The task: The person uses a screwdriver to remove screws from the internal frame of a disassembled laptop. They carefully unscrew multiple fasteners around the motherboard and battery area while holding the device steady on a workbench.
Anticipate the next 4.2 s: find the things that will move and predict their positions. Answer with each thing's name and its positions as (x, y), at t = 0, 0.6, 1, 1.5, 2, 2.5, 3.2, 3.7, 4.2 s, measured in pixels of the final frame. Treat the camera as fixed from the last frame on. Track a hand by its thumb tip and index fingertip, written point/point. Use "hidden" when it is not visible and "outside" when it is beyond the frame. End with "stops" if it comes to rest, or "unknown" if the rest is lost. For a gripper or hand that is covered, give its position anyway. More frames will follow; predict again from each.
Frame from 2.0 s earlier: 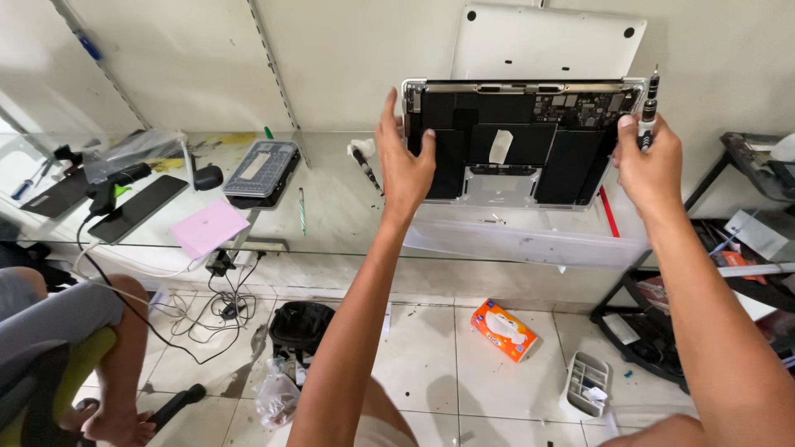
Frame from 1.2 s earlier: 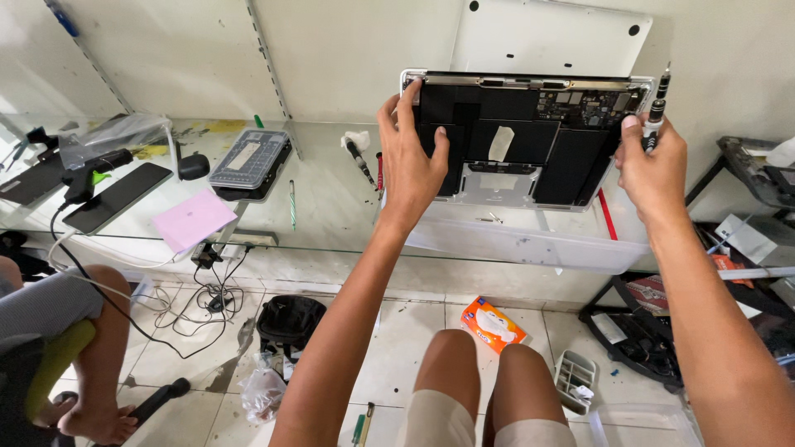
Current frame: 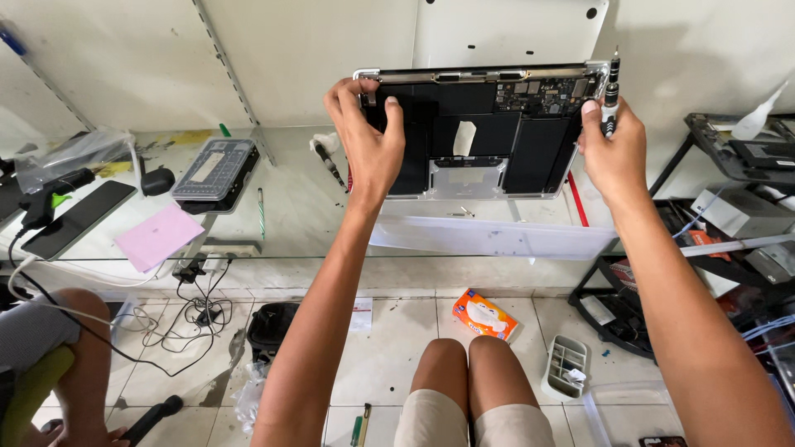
black and white precision screwdriver: (610, 104) (610, 102) (602, 102) (618, 100) (596, 111) (566, 140) (561, 146) (553, 147) (530, 141)
left hand: (388, 103)/(377, 89) (421, 119)/(375, 78) (419, 121)/(353, 83) (421, 121)/(361, 83) (417, 110)/(365, 88) (415, 108)/(366, 90) stops
right hand: (590, 102)/(592, 112) (589, 102)/(589, 111) (581, 104)/(585, 118) (592, 93)/(615, 87) (587, 132)/(624, 124) (581, 152)/(596, 150) (568, 153)/(580, 152) (552, 151)/(571, 148) (538, 160)/(529, 148)

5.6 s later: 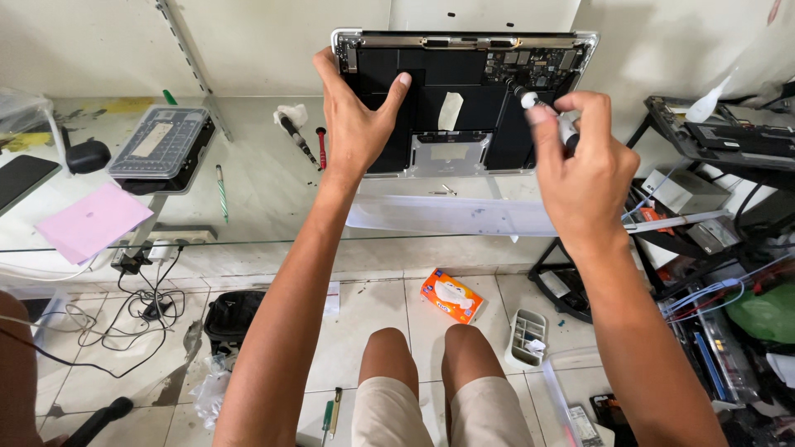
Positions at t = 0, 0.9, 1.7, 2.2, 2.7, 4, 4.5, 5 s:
black and white precision screwdriver: (544, 113) (556, 122) (476, 97) (547, 67) (544, 53) (537, 60) stops
left hand: (404, 76)/(347, 54) (406, 77)/(347, 49) (373, 63)/(394, 70) (373, 63)/(380, 74) (370, 60)/(376, 73) (399, 104)/(395, 57) (413, 101)/(414, 92) (413, 123)/(419, 129)
right hand: (540, 108)/(562, 111) (572, 134)/(582, 119) (501, 108)/(497, 99) (562, 77)/(551, 72) (535, 51)/(539, 27) (535, 63)/(538, 32) stops

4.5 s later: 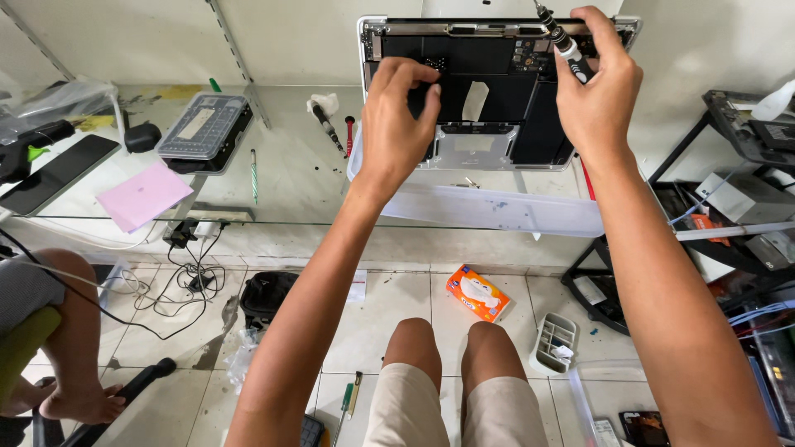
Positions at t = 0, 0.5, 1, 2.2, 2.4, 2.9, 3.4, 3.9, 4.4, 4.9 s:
left hand: (433, 88)/(435, 80) (433, 111)/(440, 118) (450, 109)/(439, 118) (437, 87)/(382, 42) (437, 87)/(383, 43) (437, 83)/(398, 51) (415, 95)/(371, 67) (433, 116)/(384, 73) (404, 92)/(374, 37) (381, 65)/(387, 41)

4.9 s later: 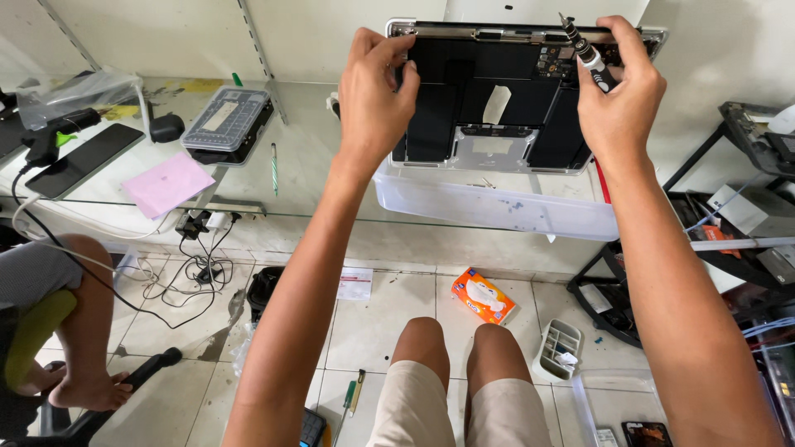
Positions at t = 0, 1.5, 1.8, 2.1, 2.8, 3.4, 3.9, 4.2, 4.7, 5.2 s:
black and white precision screwdriver: (591, 60) (632, 49) (634, 48) (628, 50) (617, 91) (659, 80) (678, 79) (689, 73) (693, 73) (697, 79)
left hand: (408, 64)/(415, 42) (416, 60)/(414, 41) (475, 55)/(475, 25) (498, 82)/(494, 39) (492, 68)/(492, 36) (493, 63)/(492, 21) (493, 75)/(493, 32) stops
right hand: (584, 61)/(595, 25) (616, 56)/(595, 23) (618, 54)/(598, 21) (615, 50)/(598, 25) (611, 84)/(601, 73) (648, 82)/(647, 49) (670, 67)/(666, 45) (667, 70)/(664, 42) (662, 68)/(661, 41) (665, 72)/(656, 52)

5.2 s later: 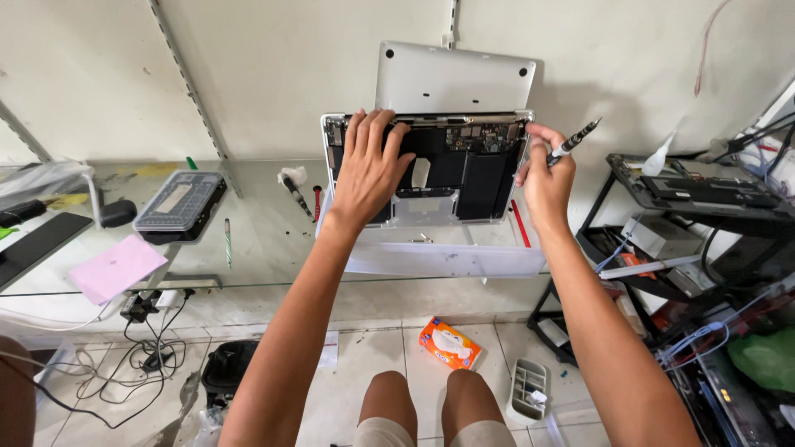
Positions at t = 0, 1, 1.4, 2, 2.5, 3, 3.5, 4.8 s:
black and white precision screwdriver: (563, 149) (565, 138) (550, 142) (563, 139) (548, 149) (540, 159) (569, 141) (560, 154)
right hand: (540, 145)/(532, 131) (542, 138)/(530, 130) (533, 135)/(526, 128) (544, 142)/(535, 135) (523, 152)/(518, 144) (524, 147)/(518, 137) (565, 148)/(551, 155) (539, 143)/(539, 134)

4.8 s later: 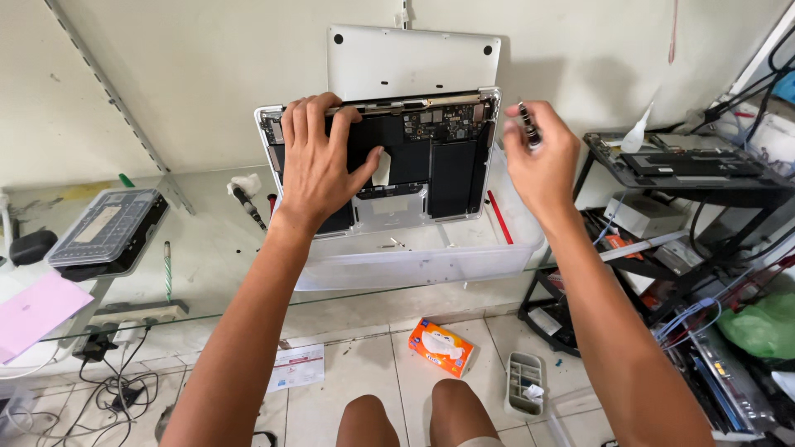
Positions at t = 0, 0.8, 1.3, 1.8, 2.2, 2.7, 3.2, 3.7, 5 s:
black and white precision screwdriver: (532, 134) (519, 122) (541, 148) (549, 146) (558, 153) (544, 146) (544, 148) (548, 147) (591, 105)
right hand: (508, 123)/(506, 113) (493, 123)/(490, 106) (552, 122)/(522, 119) (566, 162)/(553, 132) (572, 162)/(578, 157) (559, 156)/(566, 150) (561, 155)/(567, 148) (567, 153)/(573, 148) (579, 128)/(615, 102)

